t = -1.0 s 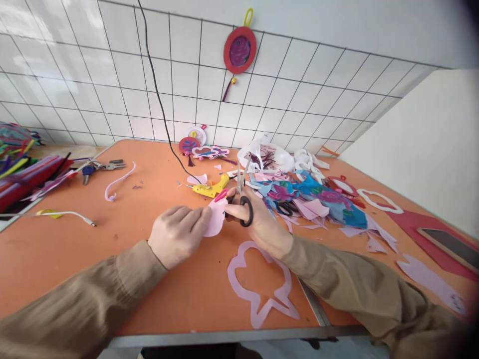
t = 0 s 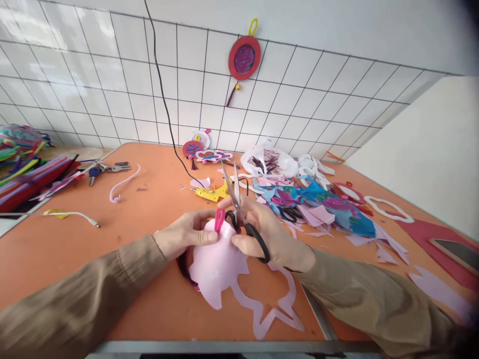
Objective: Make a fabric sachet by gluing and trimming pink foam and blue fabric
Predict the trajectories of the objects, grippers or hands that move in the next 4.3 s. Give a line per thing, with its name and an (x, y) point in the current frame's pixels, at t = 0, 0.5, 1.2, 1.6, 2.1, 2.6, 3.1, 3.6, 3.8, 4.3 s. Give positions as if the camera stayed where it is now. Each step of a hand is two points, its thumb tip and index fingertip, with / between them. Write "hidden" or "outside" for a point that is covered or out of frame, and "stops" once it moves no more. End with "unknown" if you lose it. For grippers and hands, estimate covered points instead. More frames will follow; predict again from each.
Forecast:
blue fabric and pink foam sachet with tassel: (217, 263) (214, 236) (215, 243) (218, 248) (209, 236) (212, 235) (216, 224) (218, 228) (220, 227) (223, 225)
black-handled scissors: (239, 214) (236, 205) (238, 209) (239, 206) (254, 209) (234, 211) (240, 202) (241, 207) (245, 202) (242, 212)
left hand: (221, 236)/(232, 220) (216, 226)/(210, 224) (223, 237)/(195, 243) (221, 241)/(205, 247) (209, 229)/(192, 237) (215, 226)/(206, 230) (212, 228)/(205, 225) (215, 232)/(206, 235) (214, 225)/(207, 227) (212, 225)/(211, 193)
right hand: (235, 245)/(221, 212) (227, 233)/(216, 191) (226, 231)/(216, 202) (230, 223)/(216, 206) (263, 231)/(230, 211) (225, 232)/(215, 209) (233, 227)/(220, 206) (232, 230)/(222, 207) (234, 225)/(227, 205) (236, 224)/(221, 208)

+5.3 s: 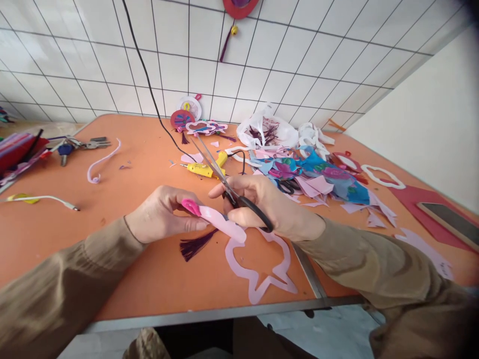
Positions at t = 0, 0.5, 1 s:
left hand: (210, 225)/(207, 223) (205, 217)/(199, 218) (209, 224)/(205, 224)
right hand: (231, 218)/(211, 201) (223, 221)/(212, 201) (224, 225)/(208, 209)

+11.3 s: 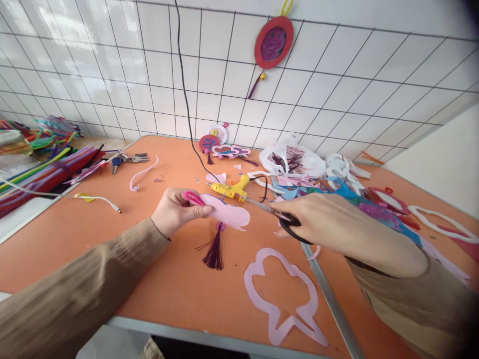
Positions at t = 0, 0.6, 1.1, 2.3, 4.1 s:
blue fabric and pink foam sachet with tassel: (223, 211) (217, 205) (215, 203) (199, 249) (212, 209)
black-handled scissors: (275, 212) (265, 224) (263, 216) (259, 217) (264, 209)
left hand: (220, 214)/(207, 213) (212, 197)/(205, 200) (201, 199)/(201, 196) (204, 218)/(191, 228) (210, 204)/(206, 216)
right hand: (285, 220)/(283, 224) (270, 236)/(270, 226) (261, 229)/(271, 219) (251, 217)/(242, 203) (236, 236)/(235, 240)

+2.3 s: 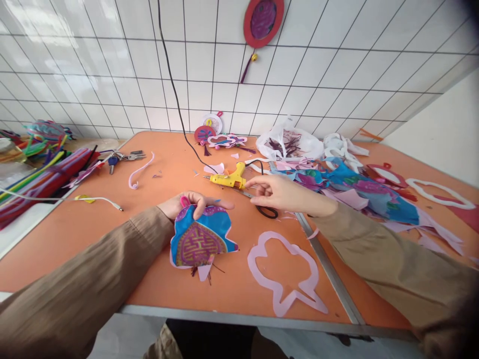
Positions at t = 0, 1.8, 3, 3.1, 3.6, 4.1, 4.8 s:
blue fabric and pink foam sachet with tassel: (201, 237) (210, 201) stops
black-handled scissors: (258, 202) (264, 193) stops
small purple fabric scrap: hidden hidden hidden hidden (285, 189) (284, 193) (250, 187)
left hand: (203, 208)/(192, 219) (209, 195)/(206, 206) (193, 186)/(190, 177) (190, 184)/(190, 181) (221, 219)/(225, 215) (222, 221)/(224, 221) (231, 208)/(230, 208)
right hand: (250, 204)/(241, 191) (237, 223)/(236, 227) (295, 181)/(291, 187) (297, 179)/(293, 185) (295, 189)/(286, 191) (297, 192)/(294, 195) (251, 185)/(255, 186)

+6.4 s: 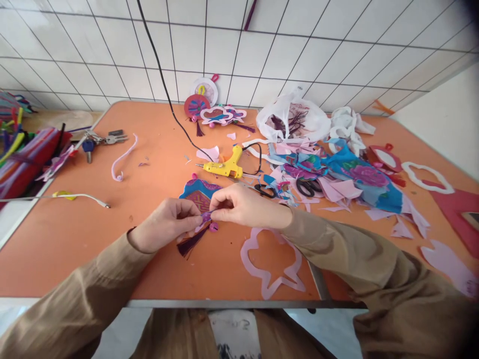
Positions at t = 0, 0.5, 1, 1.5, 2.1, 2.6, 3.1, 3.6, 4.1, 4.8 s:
black-handled scissors: (259, 188) (259, 188) (259, 188) (259, 188) (257, 192) (259, 197) (262, 194) (235, 219) (232, 221) (230, 220)
small purple fabric scrap: (206, 216) (203, 210) (204, 211) (199, 206) (203, 203) (195, 201) (201, 204) (204, 204) (206, 207) (207, 209)
left hand: (211, 221)/(198, 228) (203, 211)/(195, 218) (206, 213)/(198, 220) (212, 205)/(202, 213) (212, 210)/(201, 210) (204, 205)/(197, 208) (211, 206)/(202, 213) (214, 205)/(202, 210) (217, 209)/(205, 214) (218, 211)/(208, 214)
right hand: (210, 216)/(214, 220) (208, 211)/(212, 215) (209, 209)/(211, 210) (207, 210)/(212, 213) (267, 195)/(259, 194) (266, 203)/(260, 195) (274, 213)/(250, 189) (251, 245)/(230, 226) (249, 242)/(230, 233) (242, 245)/(231, 233)

